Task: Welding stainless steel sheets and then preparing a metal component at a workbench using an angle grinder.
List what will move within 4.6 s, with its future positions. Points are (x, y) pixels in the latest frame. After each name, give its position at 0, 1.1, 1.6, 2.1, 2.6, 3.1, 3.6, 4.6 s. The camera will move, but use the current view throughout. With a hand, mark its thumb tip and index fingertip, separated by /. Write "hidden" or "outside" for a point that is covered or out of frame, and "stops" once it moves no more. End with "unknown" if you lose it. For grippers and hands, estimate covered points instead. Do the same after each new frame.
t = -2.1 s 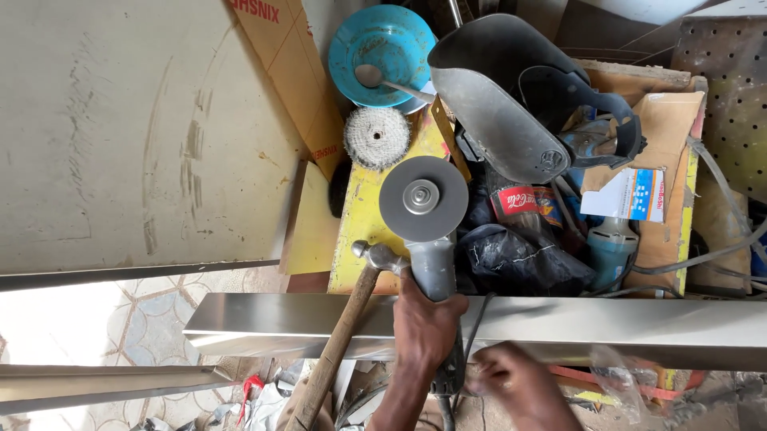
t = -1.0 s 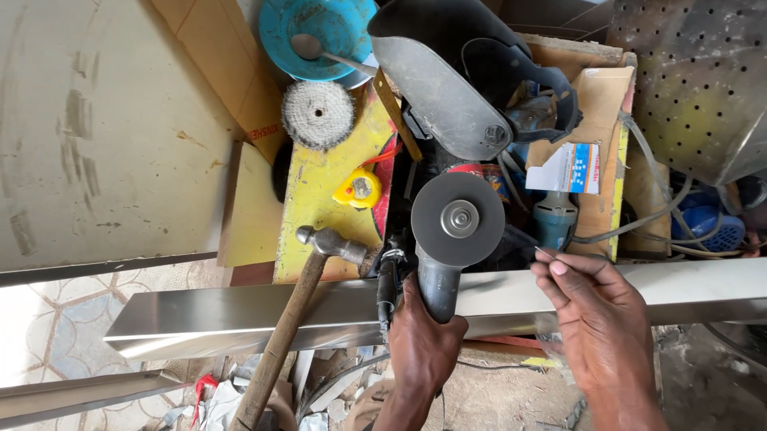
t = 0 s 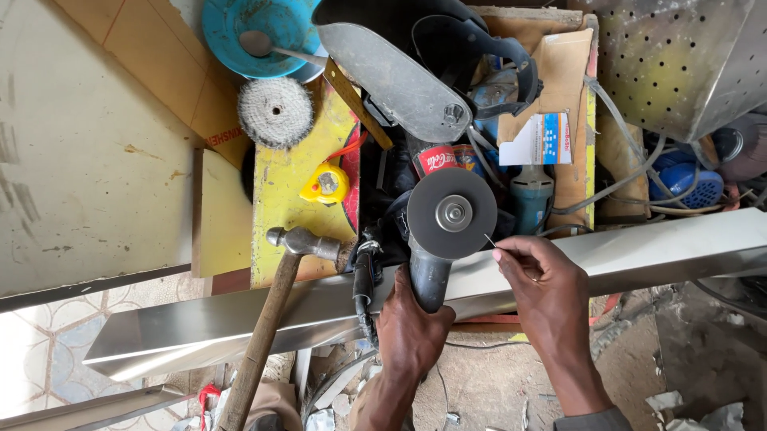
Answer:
angle grinder: (435, 255) (445, 259) (446, 258) (448, 259) (447, 258) (464, 259) stops
thin bent metal wire: (491, 242) (499, 258) (502, 259) (503, 258) (505, 260) (525, 263) stops
left hand: (442, 311)/(412, 269) (452, 318)/(425, 275) (454, 318)/(424, 270) (452, 318)/(422, 270) (453, 317)/(422, 269) (463, 318)/(435, 268) stops
right hand: (496, 257)/(496, 248) (510, 273)/(502, 263) (505, 274)/(504, 267) (508, 271)/(509, 264) (518, 271)/(510, 263) (526, 275)/(537, 264) (522, 276)/(525, 271) (527, 275)/(526, 268)

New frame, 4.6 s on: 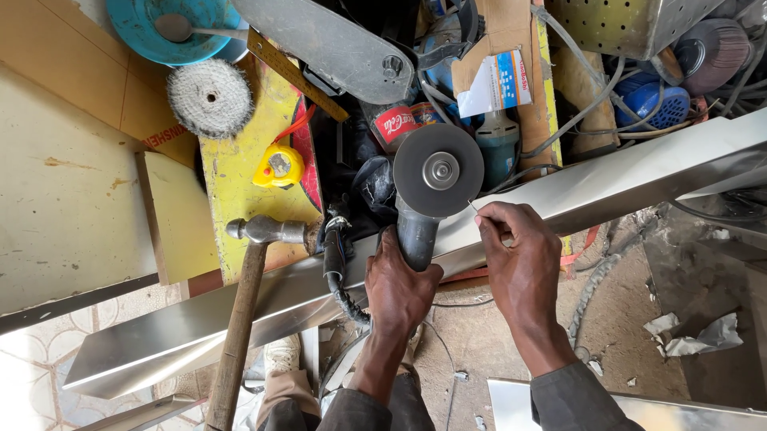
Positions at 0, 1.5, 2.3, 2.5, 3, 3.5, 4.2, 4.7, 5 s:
right hand: (482, 220)/(479, 213) (485, 221)/(495, 205) (479, 219)/(480, 215) (483, 228)/(474, 223) (481, 222)/(490, 218) (472, 217)/(484, 218) (469, 223)/(480, 215) (471, 223)/(470, 218) (478, 223)/(479, 216)

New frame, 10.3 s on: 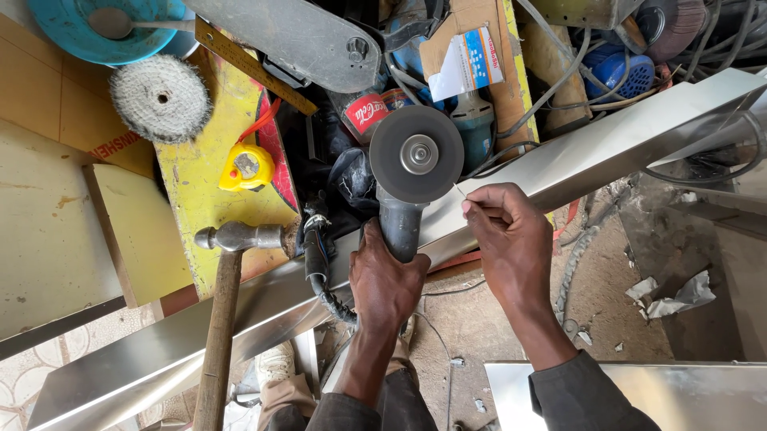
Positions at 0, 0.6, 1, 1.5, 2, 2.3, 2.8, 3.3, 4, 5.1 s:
right hand: (467, 207)/(469, 201) (456, 204)/(470, 202) (452, 204)/(468, 203) (446, 205)/(463, 207) (455, 209)/(467, 201) (460, 208)/(459, 198) stops

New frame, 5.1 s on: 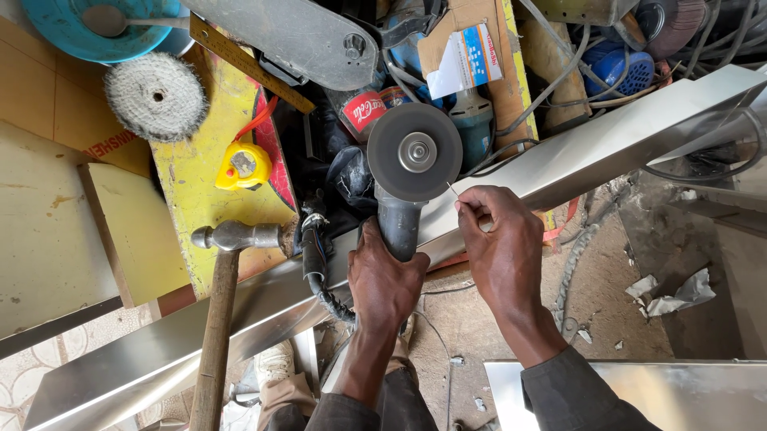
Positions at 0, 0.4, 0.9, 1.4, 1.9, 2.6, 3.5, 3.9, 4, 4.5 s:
thin bent metal wire: (453, 190) (454, 191) (449, 193) (455, 189) (454, 191) (455, 188) (455, 192) (478, 198) (481, 200) (487, 199)
right hand: (462, 206)/(460, 202) (464, 208)/(460, 203) (460, 209)/(458, 203) (465, 205)/(462, 195) (460, 205)/(460, 198) (465, 201)/(461, 188) (463, 205)/(460, 196) (483, 213)/(488, 208) (484, 213)/(491, 208) (488, 213)/(496, 198)

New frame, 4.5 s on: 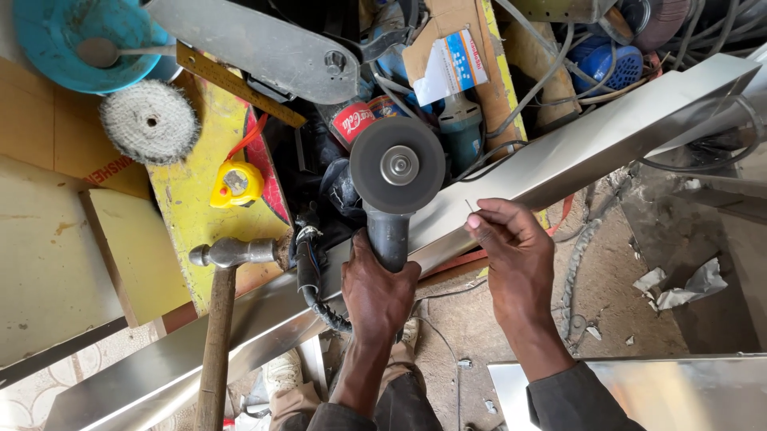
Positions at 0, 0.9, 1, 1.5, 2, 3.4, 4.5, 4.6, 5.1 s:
thin bent metal wire: (469, 206) (512, 232) (513, 238) (517, 257) (515, 256) (483, 235) (451, 219) (448, 216) (440, 218)
right hand: (470, 220)/(478, 204) (518, 242)/(512, 198) (517, 250)/(507, 213) (525, 267)/(535, 266) (521, 271)/(524, 235) (485, 247)/(487, 235) (457, 226)/(456, 219) (453, 224)/(457, 219) (443, 224)/(452, 222)

